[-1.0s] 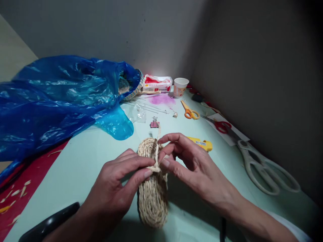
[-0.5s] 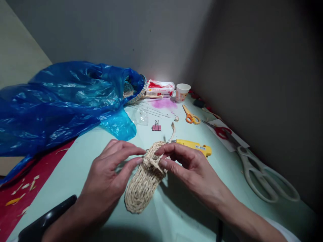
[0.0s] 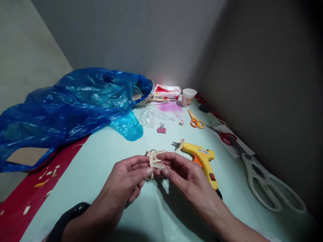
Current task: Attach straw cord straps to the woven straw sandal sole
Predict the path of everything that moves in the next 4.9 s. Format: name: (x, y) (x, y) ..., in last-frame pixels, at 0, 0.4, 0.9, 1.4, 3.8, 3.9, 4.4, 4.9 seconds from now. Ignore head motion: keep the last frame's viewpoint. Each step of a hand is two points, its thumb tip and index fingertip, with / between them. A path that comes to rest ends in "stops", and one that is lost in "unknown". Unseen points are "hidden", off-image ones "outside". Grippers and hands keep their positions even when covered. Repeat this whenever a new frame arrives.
woven straw sandal with cord straps: (155, 165) (153, 167) (153, 175) (152, 174) (154, 169) (154, 169) (152, 169) (154, 174)
left hand: (157, 167)/(155, 162) (156, 167)/(156, 159) (149, 167)/(151, 161) (148, 167)/(150, 167) (149, 165)/(149, 167) (149, 165)/(149, 167) (150, 164)/(151, 166) (153, 167)/(154, 169)
right hand: (161, 166)/(157, 157) (177, 165)/(167, 161) (164, 164)/(155, 162) (161, 168)/(157, 171) (181, 84)/(181, 90) (181, 86)/(182, 91) (188, 85)/(188, 89) (162, 168)/(162, 167)

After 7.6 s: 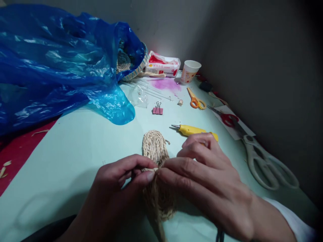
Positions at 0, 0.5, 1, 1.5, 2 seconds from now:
woven straw sandal with cord straps: (157, 173) (161, 178) (159, 176) (157, 172) (155, 166)
left hand: (154, 169)/(156, 173) (159, 168)/(155, 167) stops
right hand: (180, 180)/(160, 178) (160, 174)/(158, 165) (171, 172)/(156, 170) (181, 173)/(160, 171) (175, 188)/(168, 195)

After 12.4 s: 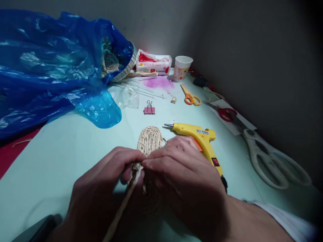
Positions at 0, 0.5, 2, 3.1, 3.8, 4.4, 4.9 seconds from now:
woven straw sandal with cord straps: (148, 168) (146, 168) (149, 164) (154, 174) (150, 174) (150, 171) (150, 168)
left hand: (136, 169)/(144, 161) (141, 168)/(142, 165) (129, 178)/(148, 174) (131, 189)/(161, 183) (128, 192)/(151, 173) (135, 185)/(145, 165) (137, 170)/(144, 171)
right hand: (147, 168)/(143, 173) (147, 169)/(142, 169) (153, 171)/(151, 180) (158, 168)/(153, 169) (155, 166)/(150, 160) (151, 170)/(150, 161) (153, 167)/(150, 160)

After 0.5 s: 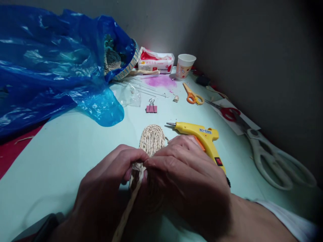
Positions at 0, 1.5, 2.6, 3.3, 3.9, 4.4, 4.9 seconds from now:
woven straw sandal with cord straps: (149, 167) (151, 162) (157, 173) (153, 173) (153, 170) (153, 167) (153, 163)
left hand: (144, 167)/(144, 164) (132, 176)/(151, 173) (134, 187)/(164, 182) (130, 190)/(155, 172) (138, 184)/(148, 163) (139, 169)/(147, 170) (139, 164)/(148, 161)
right hand: (151, 168)/(145, 168) (156, 170)/(154, 178) (161, 167)/(156, 168) (158, 165)/(154, 159) (155, 169)/(154, 160) (157, 166)/(154, 159) (157, 175)/(149, 172)

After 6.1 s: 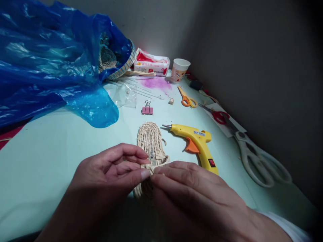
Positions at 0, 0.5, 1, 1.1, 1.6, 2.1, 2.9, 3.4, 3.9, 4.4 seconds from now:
woven straw sandal with cord straps: (149, 161) (151, 163) (153, 164) (150, 166) (135, 175) (129, 177) (135, 169) (139, 165) (137, 185) (132, 184)
left hand: (149, 166)/(145, 157) (133, 176)/(125, 169) (143, 174)/(146, 167) (140, 175)/(141, 170) (126, 166)/(126, 176) (127, 167)/(130, 175) (118, 159)/(122, 159) (147, 180)/(143, 164) (121, 184)/(124, 170) (126, 156)/(125, 148)

